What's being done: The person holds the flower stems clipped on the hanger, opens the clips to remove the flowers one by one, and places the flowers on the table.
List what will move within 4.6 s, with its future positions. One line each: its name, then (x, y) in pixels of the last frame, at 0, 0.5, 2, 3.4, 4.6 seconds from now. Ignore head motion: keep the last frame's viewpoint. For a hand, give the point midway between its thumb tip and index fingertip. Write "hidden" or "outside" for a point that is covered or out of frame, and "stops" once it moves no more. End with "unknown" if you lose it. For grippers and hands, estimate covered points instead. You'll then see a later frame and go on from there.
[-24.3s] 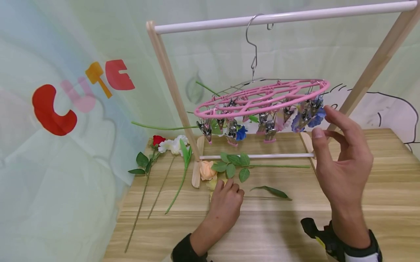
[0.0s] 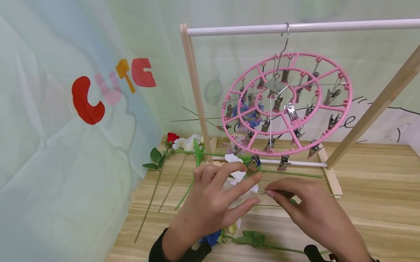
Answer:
large white iris flower: (243, 188) (254, 190) (220, 253) (225, 253) (224, 252)
left hand: (251, 187) (234, 177) (190, 149) (190, 149) (231, 204)
right hand: (258, 192) (280, 193) (239, 258) (243, 261) (272, 203)

